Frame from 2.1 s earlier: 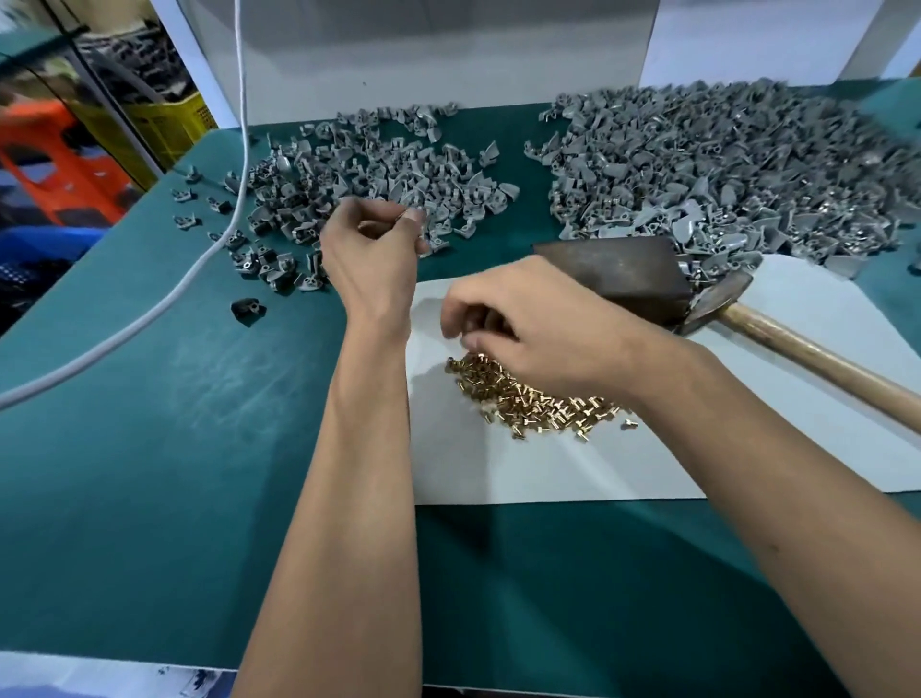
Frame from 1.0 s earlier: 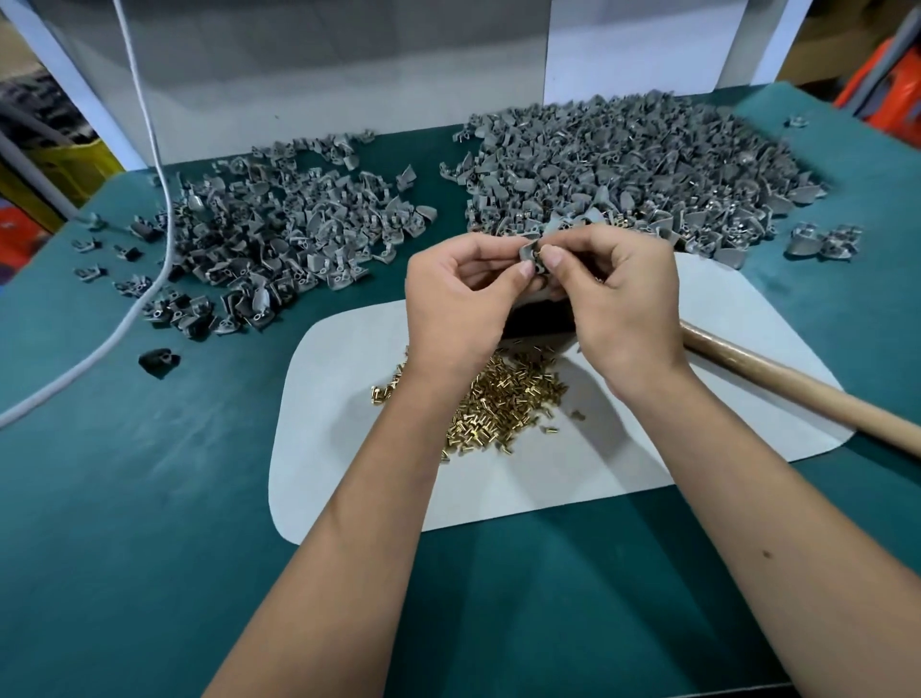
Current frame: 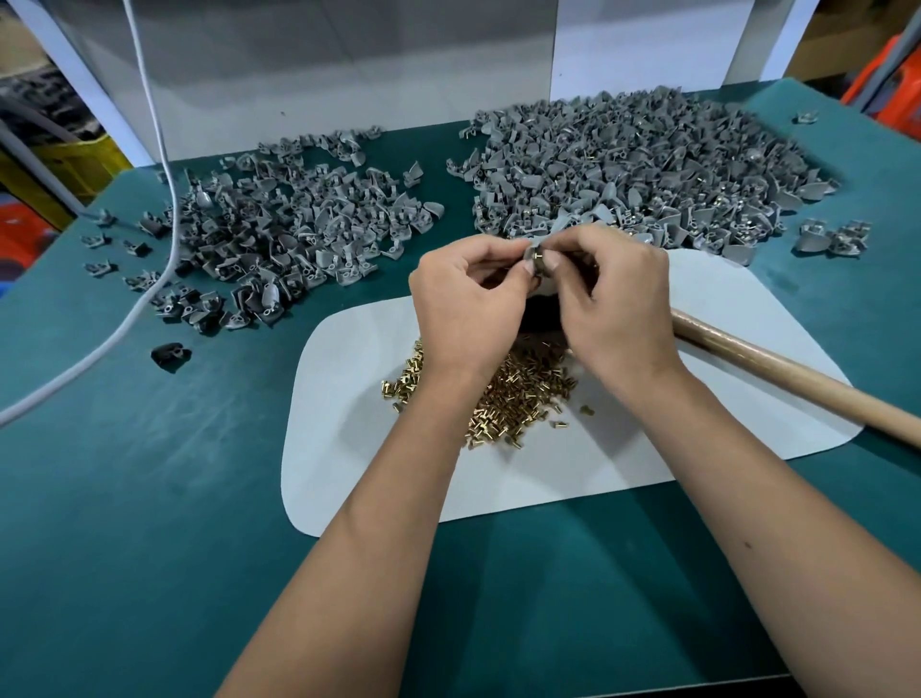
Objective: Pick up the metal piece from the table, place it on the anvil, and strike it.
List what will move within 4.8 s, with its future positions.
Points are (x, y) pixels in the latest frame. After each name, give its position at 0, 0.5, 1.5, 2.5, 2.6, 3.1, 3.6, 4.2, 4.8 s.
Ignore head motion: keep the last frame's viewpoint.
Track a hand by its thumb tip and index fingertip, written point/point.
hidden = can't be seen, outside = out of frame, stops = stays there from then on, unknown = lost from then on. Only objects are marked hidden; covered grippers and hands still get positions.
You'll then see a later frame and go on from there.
hammer with wooden handle: (763, 363) (763, 363) (763, 363) (651, 202) (605, 223) (567, 163) (543, 224) (544, 225) (640, 252)
small grey metal piece: (535, 260) (532, 258) (542, 260) (527, 277) (527, 278) (528, 278) (523, 282) (525, 285) (535, 284)
left hand: (525, 272)/(527, 252) (524, 265)/(529, 260) (541, 291)/(530, 257) (514, 281)/(517, 274) (513, 282)/(515, 277) (512, 285)/(516, 276) (509, 287)/(511, 278) (517, 289)/(517, 280) (523, 291)/(524, 283)
right hand: (554, 254)/(544, 248) (556, 256)/(552, 249) (559, 263)/(557, 265) (634, 216)/(642, 232) (597, 235)/(612, 265) (568, 166)/(584, 202) (548, 231)/(571, 256) (548, 226)/(571, 253) (639, 256)/(663, 266)

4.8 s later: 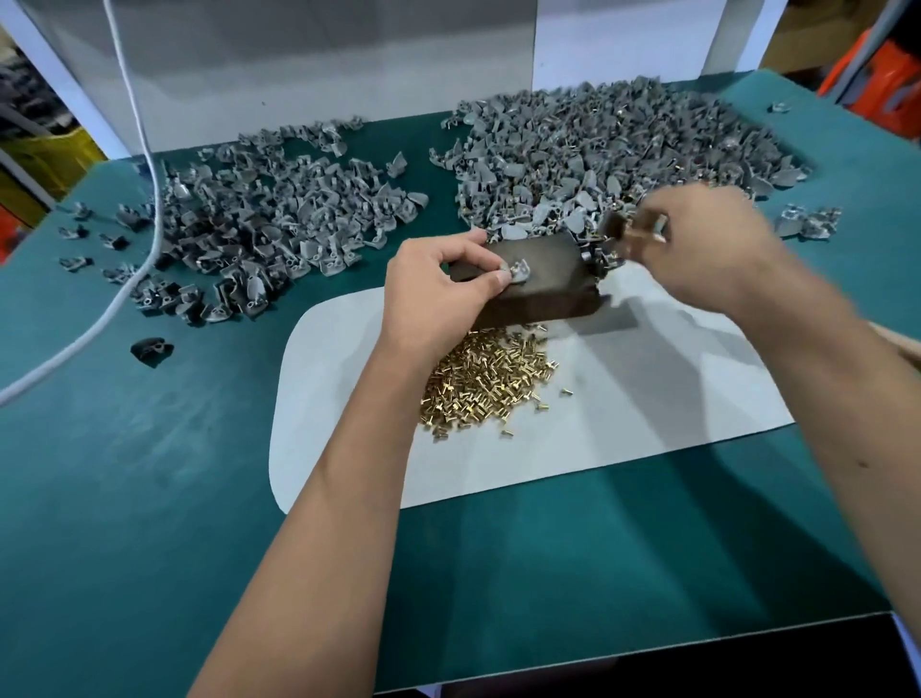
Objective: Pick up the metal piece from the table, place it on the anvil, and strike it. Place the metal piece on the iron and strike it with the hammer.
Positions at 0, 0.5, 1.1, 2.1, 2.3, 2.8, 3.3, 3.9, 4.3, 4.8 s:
hammer with wooden handle: (619, 233) (751, 319) stops
small grey metal piece: (151, 350) (151, 350) hidden hidden (332, 243) (502, 247) (514, 241) stops
left hand: (507, 277)/(507, 268) (499, 263)/(508, 258) (239, 300)/(203, 293) (278, 288)/(295, 251) (352, 254)/(348, 241) (501, 250)/(495, 238) (500, 257)/(506, 220) (507, 264)/(506, 231) (514, 274)/(509, 244) (503, 256)/(508, 234)
right hand: (619, 240)/(643, 250) (539, 258)/(539, 236) (541, 208)/(548, 180) (382, 342)/(372, 363) (398, 306)/(391, 326) (522, 258)/(507, 243) (530, 249)/(541, 220) (528, 244)/(535, 223) (533, 255)/(532, 243) (531, 243)/(527, 231)

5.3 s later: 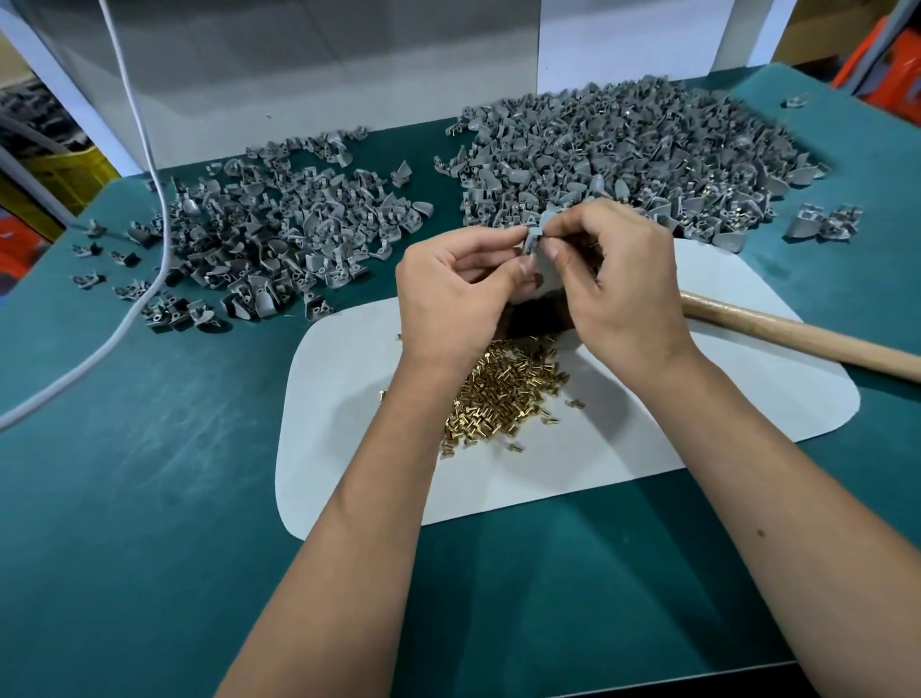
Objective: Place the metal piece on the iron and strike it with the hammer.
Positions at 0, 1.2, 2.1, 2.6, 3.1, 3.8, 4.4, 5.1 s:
hammer with wooden handle: (770, 328) (645, 291) (572, 148) (549, 193) (554, 224) (558, 225) (643, 282) (770, 355)
small grey metal piece: (534, 240) (521, 262) (530, 279) (530, 279) (522, 283) (524, 278) (536, 279) hidden
left hand: (529, 272)/(519, 242) (507, 260)/(511, 249) (515, 284)/(515, 275) (516, 285)/(514, 279) (513, 285)/(513, 276) (515, 281)/(517, 274) (517, 279)/(525, 280) (319, 298)/(327, 264)
right hand: (553, 239)/(548, 236) (645, 309)/(670, 290) (568, 179)/(578, 218) (566, 192)/(604, 229) (563, 235)/(595, 270) (563, 226)/(594, 256) (643, 284)/(664, 292) (552, 215)/(571, 178)

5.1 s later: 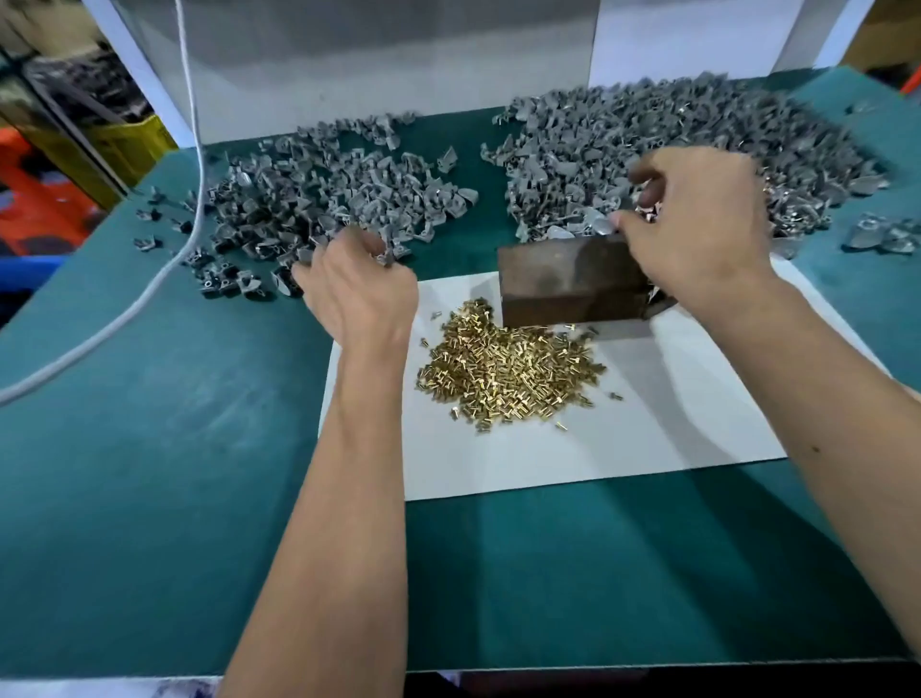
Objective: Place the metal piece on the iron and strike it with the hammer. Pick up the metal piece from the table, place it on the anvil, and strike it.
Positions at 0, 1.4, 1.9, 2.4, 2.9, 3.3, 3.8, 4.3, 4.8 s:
left hand: (367, 274)/(376, 242) (492, 221)/(485, 220) (555, 244)/(551, 223) (559, 262)/(562, 225) (558, 265)/(564, 229) (557, 262)/(561, 229) (561, 271)/(561, 241) (553, 268)/(555, 240) (559, 246)/(566, 232)
right hand: (605, 207)/(627, 171) (557, 245)/(550, 238) (584, 248)/(594, 220) (586, 249)/(598, 218) (588, 253)/(603, 224) (587, 250)/(606, 225) (587, 256)/(606, 234) (582, 253)/(587, 230) (604, 232)/(599, 227)

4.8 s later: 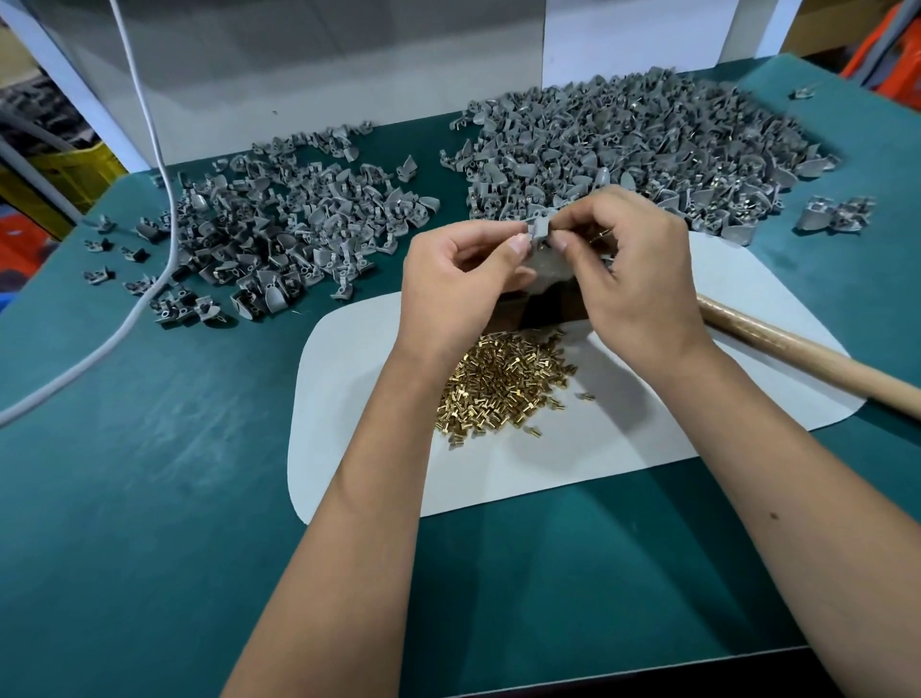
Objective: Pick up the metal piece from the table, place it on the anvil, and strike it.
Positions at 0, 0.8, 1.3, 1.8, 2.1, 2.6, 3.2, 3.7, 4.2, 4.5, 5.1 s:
hammer with wooden handle: (784, 345) (784, 345) (784, 345) (658, 261) (620, 182) (557, 223) (558, 216) (556, 213) (583, 140) (568, 207) (632, 304)
small grey metal piece: (538, 230) (548, 246) (530, 248) (536, 272) (535, 272) (532, 276) (533, 274) (534, 275) (535, 270) (534, 271) (538, 261)
left hand: (517, 251)/(524, 236) (536, 269)/(548, 253) (540, 267)/(535, 230) (522, 272)/(525, 262) (521, 274)/(521, 267) (518, 275)/(522, 271) (517, 275)/(521, 269) (516, 275)/(522, 269) (516, 275)/(520, 269) (517, 276)/(519, 272) (520, 267)/(528, 267)
right hand: (560, 233)/(555, 228) (566, 238)/(556, 237) (579, 233)/(572, 239) (673, 268)/(698, 288) (625, 191)/(628, 232) (562, 217)/(578, 240) (564, 208)/(580, 234) (559, 202)/(579, 223) (581, 157)/(598, 181) (569, 211)/(583, 235) (638, 280)/(657, 278)

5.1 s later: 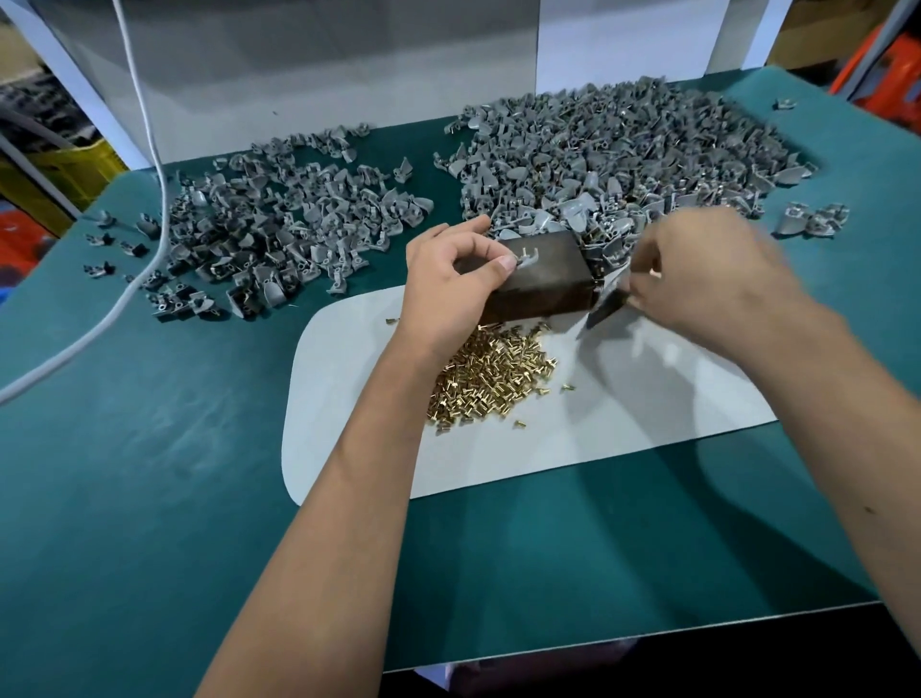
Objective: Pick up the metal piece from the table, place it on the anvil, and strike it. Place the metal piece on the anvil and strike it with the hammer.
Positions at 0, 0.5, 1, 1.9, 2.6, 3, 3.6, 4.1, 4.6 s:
hammer with wooden handle: (612, 299) (742, 353) stops
small grey metal piece: hidden hidden hidden hidden (517, 233) (516, 239) (522, 252) (519, 239) (531, 229)
left hand: (508, 264)/(516, 264) (399, 237)/(402, 238) (332, 290)/(340, 281) (298, 252)/(301, 253) (505, 242)/(504, 232) (503, 245)/(507, 239) (514, 269)/(514, 235) (506, 259)/(508, 232) (519, 264)/(513, 224)
right hand: (621, 278)/(638, 276) (538, 222)/(540, 223) (381, 295)/(386, 286) (416, 325)/(402, 334) (534, 238)/(526, 213) (524, 252)/(528, 223) (541, 260)/(540, 251) (535, 244)/(537, 225) (550, 236)/(547, 235)

